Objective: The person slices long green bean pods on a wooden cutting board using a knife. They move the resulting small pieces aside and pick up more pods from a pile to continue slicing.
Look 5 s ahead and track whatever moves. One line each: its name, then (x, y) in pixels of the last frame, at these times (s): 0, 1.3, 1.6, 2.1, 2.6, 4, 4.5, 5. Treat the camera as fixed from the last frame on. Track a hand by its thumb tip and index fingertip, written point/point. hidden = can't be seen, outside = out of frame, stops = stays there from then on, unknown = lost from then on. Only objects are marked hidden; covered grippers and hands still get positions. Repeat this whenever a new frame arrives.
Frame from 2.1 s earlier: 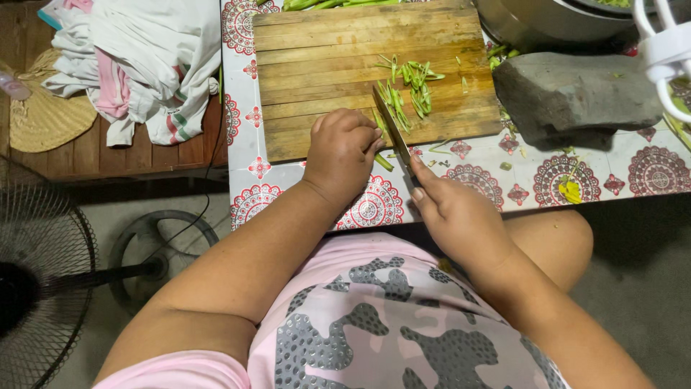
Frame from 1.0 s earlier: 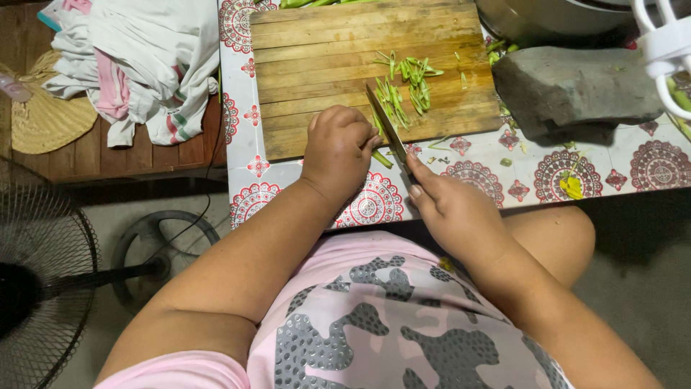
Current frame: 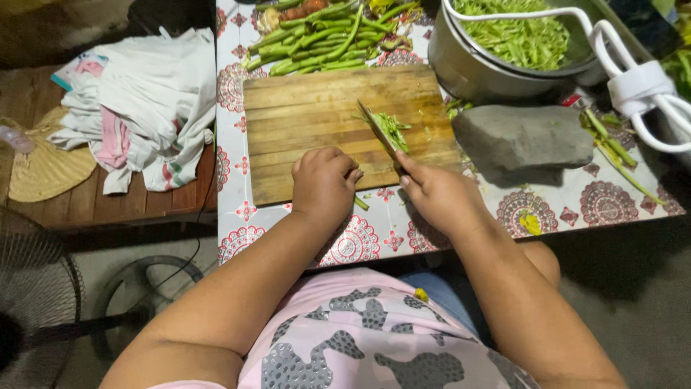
kitchen knife with black handle: (383, 138) (419, 140) (416, 138) (421, 139) (421, 138) (379, 172) (392, 166) (389, 159)
long green bean pod: hidden hidden hidden (355, 39) (335, 92) (367, 183) (356, 176) (348, 159)
left hand: (359, 174)/(354, 173) (332, 58)/(335, 53) (336, 53)/(337, 50) (344, 45)/(343, 42) (317, 90)/(318, 85) (357, 154)/(357, 152) (344, 167)/(357, 155) (334, 168)/(335, 162)
right hand: (406, 183)/(399, 155) (425, 195)/(431, 158) (424, 193)/(430, 157) (428, 193)/(435, 159) (429, 192)/(436, 159) (389, 216)/(392, 184) (399, 213)/(404, 178) (400, 219)/(407, 180)

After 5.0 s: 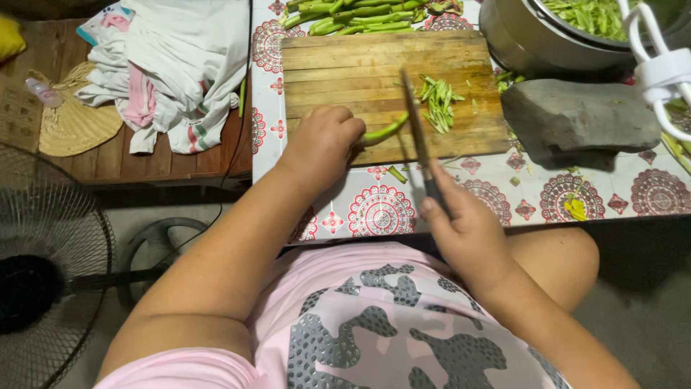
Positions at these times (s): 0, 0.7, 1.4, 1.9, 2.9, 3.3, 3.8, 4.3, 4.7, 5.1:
kitchen knife with black handle: (419, 138) (384, 158) (412, 138) (432, 131) (426, 144) (424, 138) (400, 150) (398, 155) stops
long green bean pod: (373, 136) (363, 131) (355, 112) (376, 119) (341, 89) (376, 113) (369, 123) (367, 134) (386, 138) (386, 138)
green bean piece with pale tip: hidden hidden (378, 116) (384, 103) (355, 82) (342, 79) stops
left hand: (356, 145)/(358, 139) (357, 139)/(353, 138) (354, 115)/(351, 113) (385, 126)/(369, 114) (359, 93)/(346, 83) (378, 121)/(370, 107) (366, 142)/(371, 123) (367, 140)/(366, 130) (393, 146)/(390, 130) (388, 143)/(386, 133)
right hand: (426, 204)/(436, 162) (405, 211)/(398, 174) (423, 194)/(427, 157) (434, 195)/(443, 156) (428, 204)/(436, 164) (427, 203)/(435, 163) (410, 202)/(415, 166) (406, 206)/(410, 170) stops

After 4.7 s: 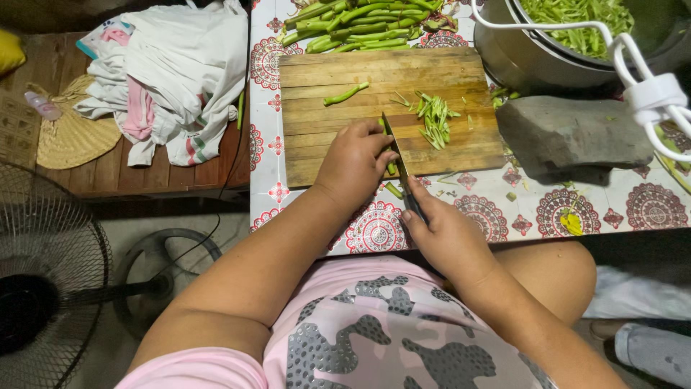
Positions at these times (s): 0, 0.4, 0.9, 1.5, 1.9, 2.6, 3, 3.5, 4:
kitchen knife with black handle: (401, 164) (399, 165) (399, 162) (401, 161) (394, 148) (398, 166) (401, 154) (395, 156) (392, 151)
left hand: (394, 155)/(390, 139) (388, 152)/(386, 142) stops
right hand: (405, 216)/(411, 180) (404, 215)/(409, 178) (407, 214)/(410, 177) (419, 214)/(416, 176) (411, 196)/(408, 162) (412, 216)/(409, 180) (409, 203)/(411, 170) (405, 207)/(406, 172) (399, 198)/(401, 164)

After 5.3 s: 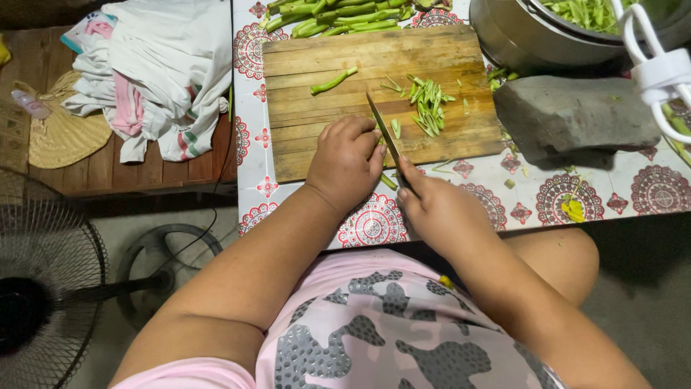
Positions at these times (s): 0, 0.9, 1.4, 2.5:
kitchen knife with black handle: (390, 144) (394, 154) stops
right hand: (403, 195)/(401, 160) (408, 208)/(406, 170) (410, 213)/(408, 177) (414, 216)/(413, 176)

